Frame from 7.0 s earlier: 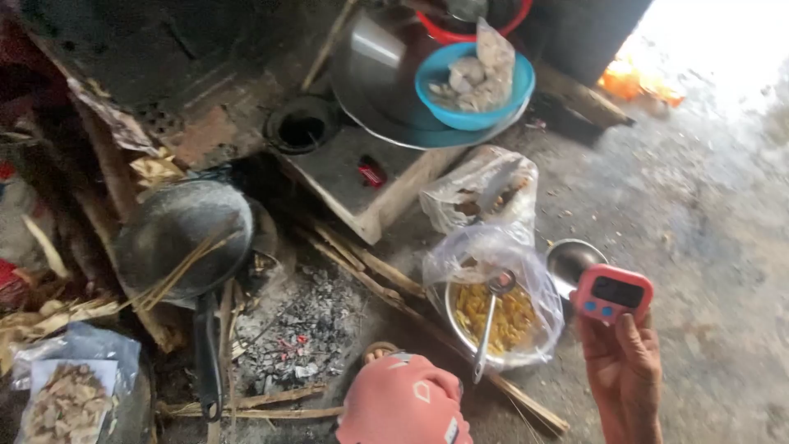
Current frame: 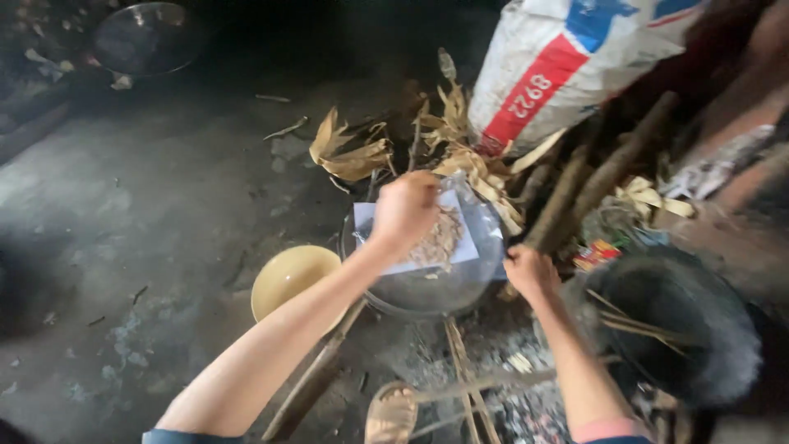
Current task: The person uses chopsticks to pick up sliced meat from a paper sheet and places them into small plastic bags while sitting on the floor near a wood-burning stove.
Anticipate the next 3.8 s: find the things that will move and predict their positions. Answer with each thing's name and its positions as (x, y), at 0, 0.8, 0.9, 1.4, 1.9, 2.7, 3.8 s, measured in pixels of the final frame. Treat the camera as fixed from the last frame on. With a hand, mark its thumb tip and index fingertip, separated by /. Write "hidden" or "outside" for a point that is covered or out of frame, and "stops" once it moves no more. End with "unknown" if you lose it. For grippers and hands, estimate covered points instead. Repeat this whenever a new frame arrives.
clear plastic bag: (486, 232) (507, 235) (513, 237) (514, 257) (557, 345) outside (492, 344)
left hand: (440, 195)/(442, 196) (375, 247)/(374, 241) (380, 245)/(379, 238) (461, 240)/(460, 235) (505, 315)/(506, 315) outside (458, 324)/(469, 306)
right hand: (507, 262)/(512, 256) (523, 264)/(526, 264) (532, 255)/(536, 255) (524, 239)/(525, 248) (628, 315)/(616, 324) outside (520, 387)/(513, 368)

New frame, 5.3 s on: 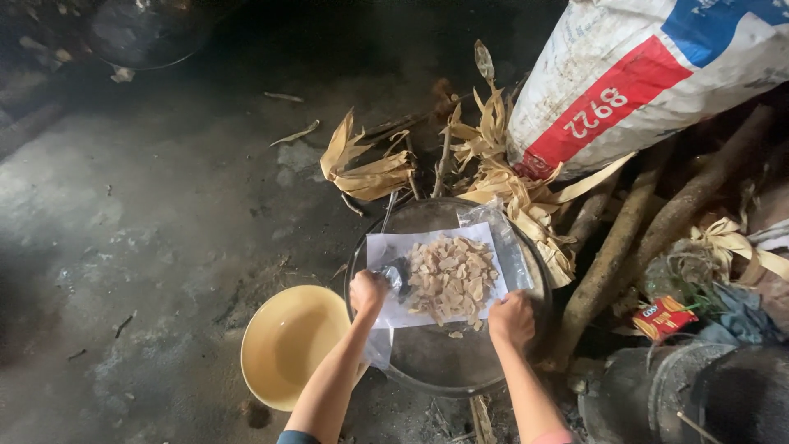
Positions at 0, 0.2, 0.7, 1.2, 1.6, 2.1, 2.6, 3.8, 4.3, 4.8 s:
clear plastic bag: (377, 347) (374, 347) (368, 337) (415, 407) (424, 403) (419, 369) (386, 329) (427, 355) (413, 364) (423, 366)
white paper sheet with sliced meat: (436, 276) (435, 277) (463, 306) (488, 340) (496, 339) (492, 336) (480, 349) (468, 360) (482, 354) (482, 354)
small plastic packet with dark contents: (393, 276) (391, 278) (365, 287) (392, 303) stops
left hand: (378, 280)/(379, 282) (371, 279)/(373, 279) (346, 284)/(346, 287) (402, 338)/(404, 344) (425, 338)/(424, 339) (439, 304)/(438, 309) (439, 297)/(443, 302) (416, 340)/(423, 323) (404, 347)/(393, 330) (409, 348)/(415, 335)
right hand: (501, 303)/(505, 303) (503, 305)/(505, 303) (543, 342)/(540, 336) (560, 372)/(575, 369) (566, 358)/(575, 355) (533, 372)/(537, 364) (542, 374)/(534, 361) (535, 436)/(525, 407) outside outside

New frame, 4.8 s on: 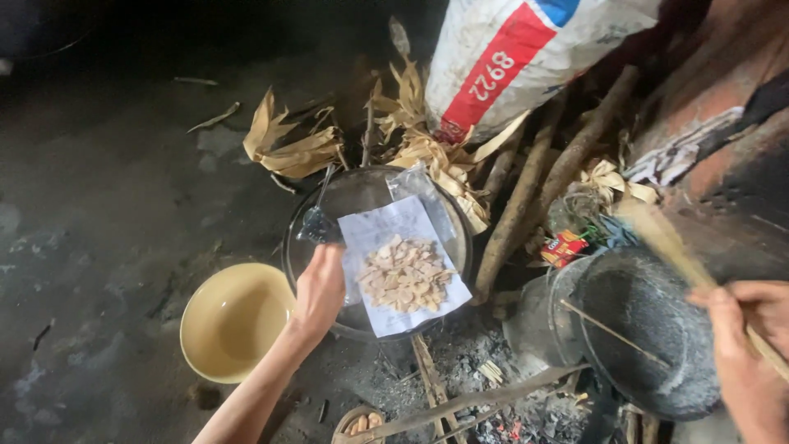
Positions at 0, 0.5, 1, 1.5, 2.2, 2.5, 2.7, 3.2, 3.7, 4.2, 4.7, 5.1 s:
clear plastic bag: (350, 281) (349, 274) (359, 280) (360, 283) (365, 262) (376, 242) (393, 229) (453, 276) (411, 298) (439, 291) (476, 322) (430, 295)
wooden chopsticks: (703, 281) (432, 243) (450, 254) (471, 260) (490, 256) (514, 233) (532, 222) (581, 250) (569, 267) (548, 292) (553, 333) (629, 282)
left hand: (337, 267)/(341, 253) (342, 260)/(335, 252) (356, 268)/(346, 255) (348, 265)/(357, 266) (352, 256)/(348, 250) (360, 228)/(355, 228) (373, 211)/(369, 210) (443, 273)/(454, 260) (474, 282)/(467, 277) (469, 286)/(469, 288) (461, 293)/(465, 294) (413, 266)/(415, 270)
right hand: (713, 297)/(716, 295) (448, 225)/(445, 222) (469, 235)/(458, 244) (484, 239)/(473, 240) (518, 236)/(527, 249) (552, 213)/(552, 227) (579, 200)/(561, 214) (609, 220)/(598, 231) (591, 237)/(574, 246) (545, 252)/(529, 282) (531, 276)/(534, 313) (688, 220)/(665, 254)

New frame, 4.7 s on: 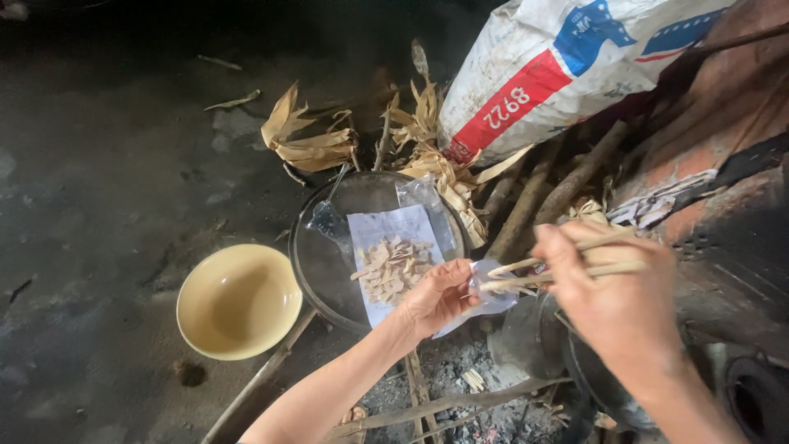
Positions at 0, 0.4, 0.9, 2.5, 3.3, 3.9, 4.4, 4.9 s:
clear plastic bag: (478, 294) (441, 266) (372, 253) (432, 171) outside outside outside outside
white paper sheet with sliced meat: (398, 264) (398, 264) (398, 264) (684, 403) outside outside outside outside
round metal tray: (380, 253) (380, 253) (380, 253) (694, 392) outside outside outside outside
wooden chopsticks: (561, 261) (616, 253) (433, 383) outside outside outside outside outside
left hand: (469, 267)/(473, 269) (430, 240)/(432, 243) (358, 229)/(358, 228) (429, 147)/(432, 145) outside outside outside outside
right hand: (545, 232)/(541, 263) (666, 216)/(645, 240) (474, 330)/(468, 332) outside outside outside outside outside

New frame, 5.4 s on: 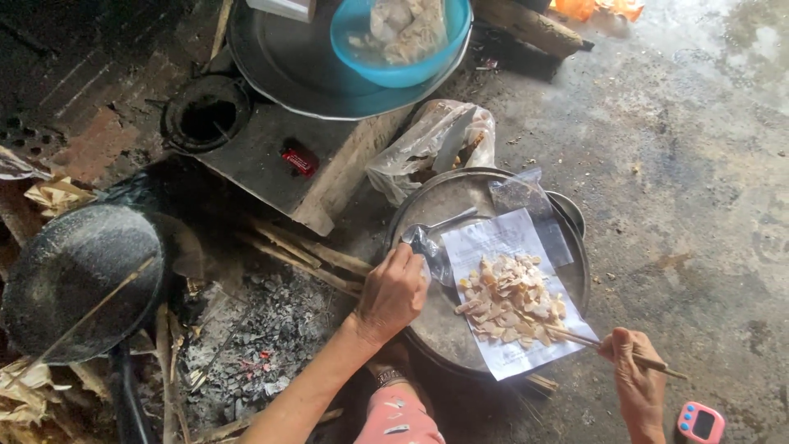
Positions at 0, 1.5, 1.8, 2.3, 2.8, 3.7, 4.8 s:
clear plastic bag: (432, 277) (440, 289) (446, 291) (448, 289) (430, 287) (435, 288) (439, 290)
wooden chopsticks: (610, 350) (594, 321) (570, 328) (529, 307) (557, 322) (555, 311) (532, 305)
left hand: (414, 273)/(419, 267) (435, 289)/(446, 266) (439, 287)/(446, 264) (430, 284)/(436, 254) (407, 283)/(423, 254) (416, 288)/(425, 283) (425, 289)/(435, 258)
right hand: (620, 334)/(603, 346) (633, 317)/(610, 321) (602, 311)/(583, 323) (503, 287)/(498, 289) (568, 309)/(571, 319) (556, 299)/(560, 284) (555, 288)/(557, 272)

